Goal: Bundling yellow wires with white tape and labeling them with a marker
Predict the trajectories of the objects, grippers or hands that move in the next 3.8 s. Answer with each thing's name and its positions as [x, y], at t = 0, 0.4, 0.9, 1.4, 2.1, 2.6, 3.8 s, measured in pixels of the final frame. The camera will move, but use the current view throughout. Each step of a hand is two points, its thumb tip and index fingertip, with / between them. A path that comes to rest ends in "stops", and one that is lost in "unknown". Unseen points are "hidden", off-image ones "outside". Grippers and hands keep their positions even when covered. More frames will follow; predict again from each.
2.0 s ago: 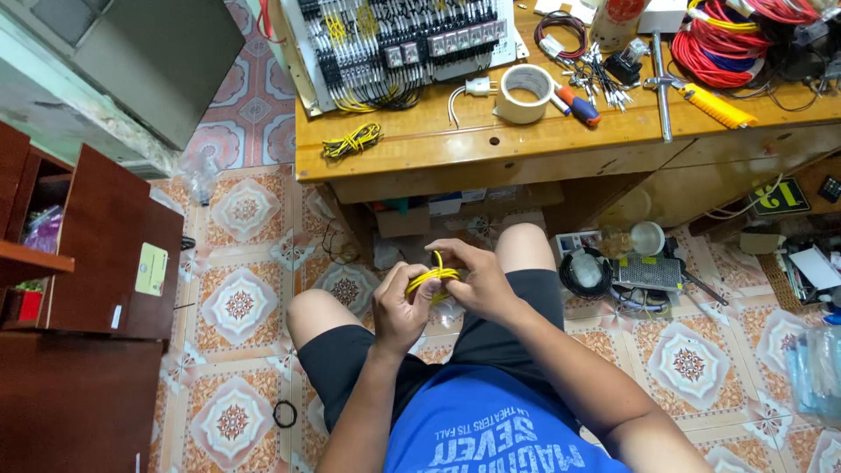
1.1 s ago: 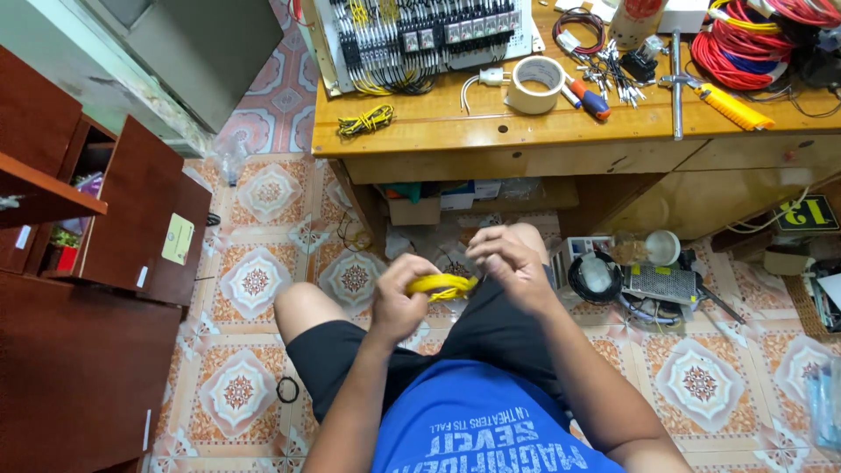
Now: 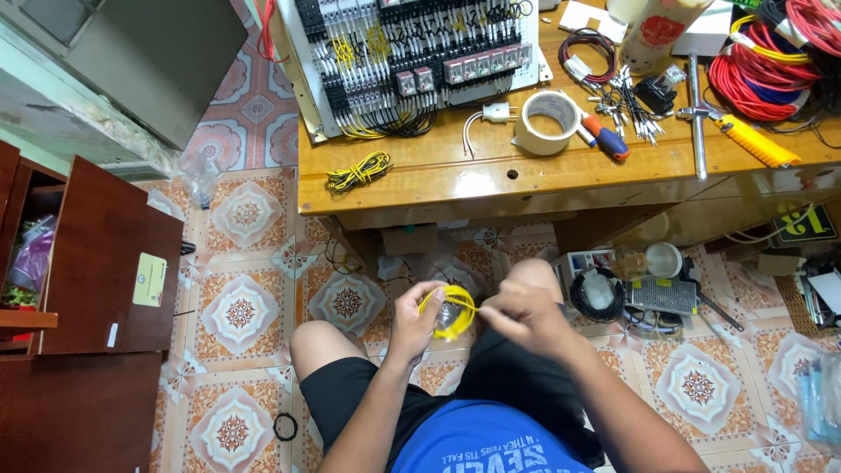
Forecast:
long yellow wire: [449, 311] [472, 326] [456, 316] [460, 318] [376, 255] [376, 263] [456, 356]
left hand: [442, 291]/[447, 284] [460, 321]/[472, 321] [448, 317]/[449, 309] [456, 301]/[460, 308] [339, 251]/[364, 257] [342, 261]/[364, 268] [442, 340]/[437, 364]
right hand: [480, 310]/[480, 314] [514, 279]/[473, 291] [483, 301]/[471, 307] [507, 274]/[503, 284] [510, 312]/[509, 319] [589, 313]/[587, 319] [471, 343]/[466, 348]

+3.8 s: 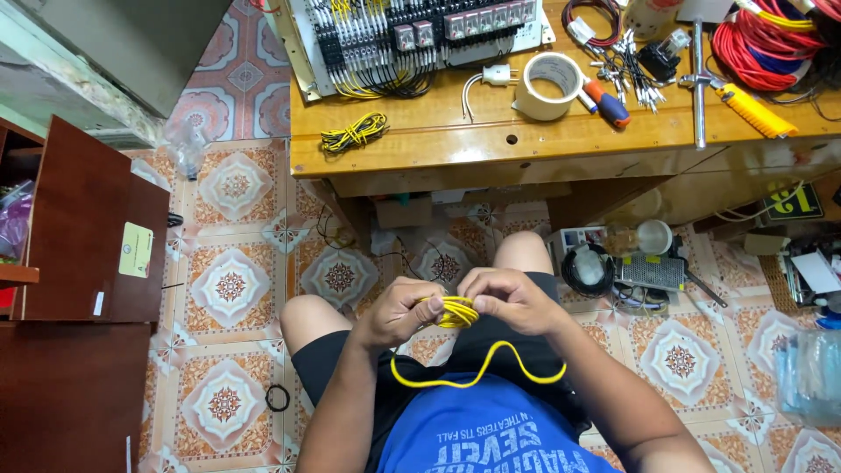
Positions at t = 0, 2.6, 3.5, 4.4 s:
long yellow wire: [455, 314] [304, 359] [365, 390] [408, 333]
left hand: [442, 297]/[435, 322] [111, 353]/[105, 331] [187, 347]/[167, 322] [263, 323]/[227, 310]
right hand: [470, 301]/[465, 308] [653, 286]/[625, 249] [506, 265]/[505, 263] [525, 341]/[560, 337]

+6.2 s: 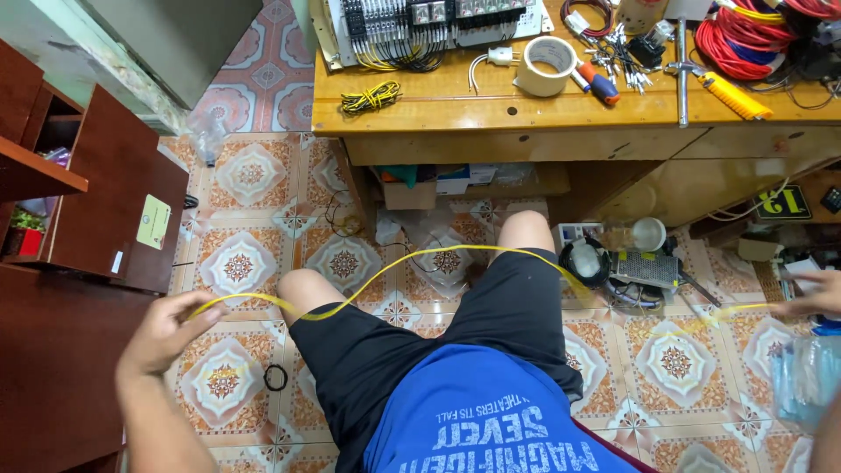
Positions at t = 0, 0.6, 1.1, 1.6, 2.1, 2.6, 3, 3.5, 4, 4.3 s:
long yellow wire: [460, 247] [452, 280] [453, 277] [442, 258] [428, 256] [438, 225] [435, 215] [427, 193] [465, 184] [548, 169]
left hand: [222, 314]/[228, 310] [448, 277]/[448, 275] [390, 291]/[394, 293] [433, 263]/[429, 254] [413, 246]/[408, 246] [419, 212]/[410, 198] [411, 197]/[405, 192] [309, 142]/[301, 142] [305, 139]/[297, 142] [311, 145]/[302, 140]
right hand: [770, 307]/[780, 272] [459, 278]/[465, 292] [510, 265]/[516, 277] [450, 264]/[452, 282] [437, 265]/[451, 272] [457, 245]/[451, 247] [454, 230]/[447, 233] [524, 236]/[517, 228] [611, 224]/[609, 218] [765, 193]/[762, 188]

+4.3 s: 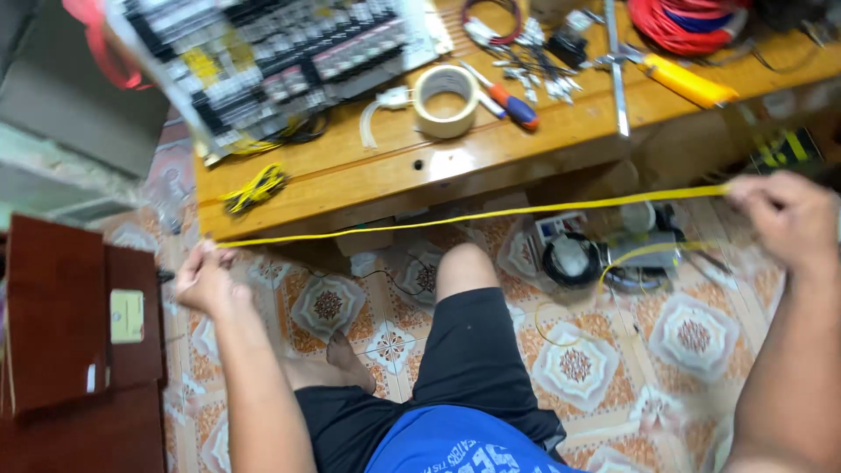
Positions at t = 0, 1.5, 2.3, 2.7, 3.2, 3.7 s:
long yellow wire: [473, 217] [511, 155] [422, 321] [385, 336] [388, 299] [378, 269]
left hand: [214, 245]/[202, 244] [223, 243]/[201, 236] [421, 315]/[421, 305] [386, 333]/[388, 330] [310, 286]/[312, 289] [184, 239]/[192, 240]
right hand: [735, 189]/[730, 183] [838, 67]/outside [425, 309]/[422, 310] [382, 340]/[378, 338] [470, 314]/[464, 311] [568, 305]/[564, 304]

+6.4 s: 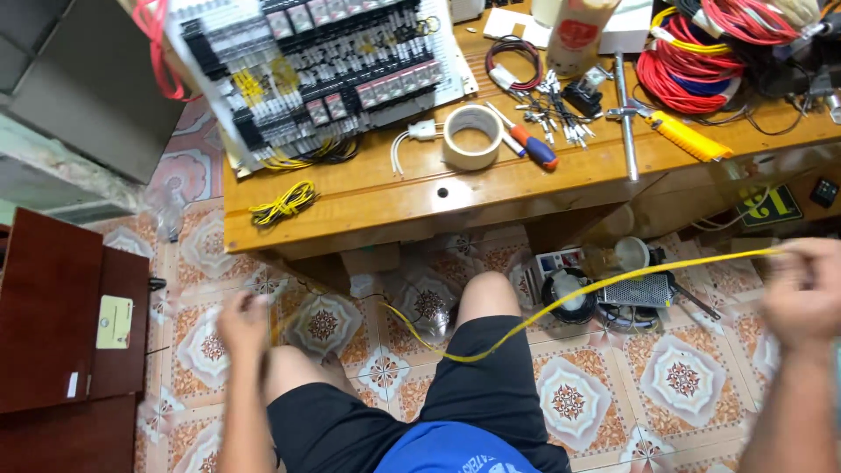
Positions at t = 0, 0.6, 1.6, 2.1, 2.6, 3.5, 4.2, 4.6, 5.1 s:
long yellow wire: [506, 336] [367, 354] [317, 267] [300, 249] [300, 242] [302, 241] [420, 359] [365, 438] [389, 470]
left hand: [261, 297]/[254, 294] [362, 352]/[365, 352] [237, 263]/[244, 268] [212, 255]/[217, 261] [213, 252]/[215, 260] [209, 253]/[215, 258] [377, 363]/[377, 361] [367, 423]/[369, 400] outside
right hand: [757, 250]/[776, 252] [369, 353]/[369, 347] [397, 275]/[393, 279] [384, 241]/[384, 235] [385, 223]/[384, 218] [387, 222]/[384, 216] [436, 354]/[438, 348] outside/[394, 472] [408, 441]/[404, 436]

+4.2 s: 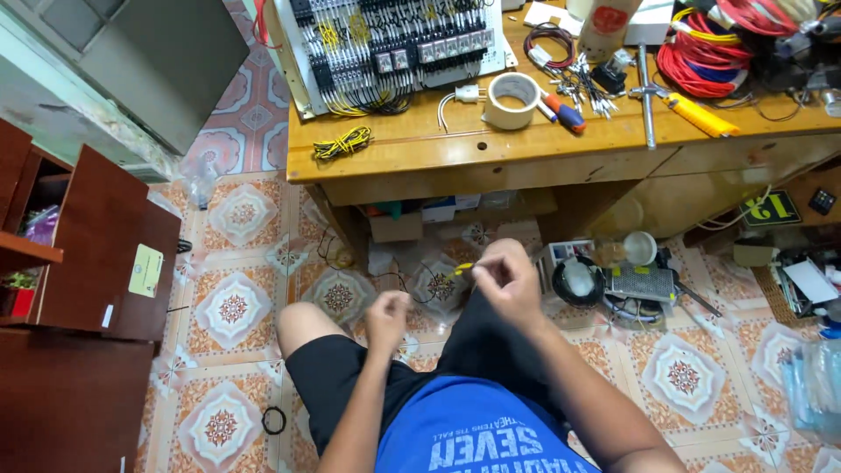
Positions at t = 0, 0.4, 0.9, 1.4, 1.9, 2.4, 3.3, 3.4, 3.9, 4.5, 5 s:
long yellow wire: [460, 269] [407, 334] [430, 356] [418, 311] [392, 292] [376, 255] [354, 270] [355, 269] [302, 239] [378, 250] [402, 254]
left hand: [408, 296]/[408, 296] [406, 329]/[407, 314] [418, 395]/[425, 364] [325, 401]/[349, 397] [396, 286]/[407, 269] [369, 257]/[395, 257] [332, 265]/[358, 260] [338, 267]/[366, 255] [251, 266]/[274, 238] [349, 258]/[368, 243] [363, 250]/[383, 255]
right hand: [474, 265]/[476, 260] [436, 368]/[436, 354] [449, 329]/[445, 327] [494, 255]/[491, 249] [409, 303]/[408, 298] [387, 250]/[387, 244] [342, 232]/[357, 240] [345, 230]/[360, 240] [431, 205]/[428, 201] [379, 269]/[384, 264] [418, 242]/[422, 243]

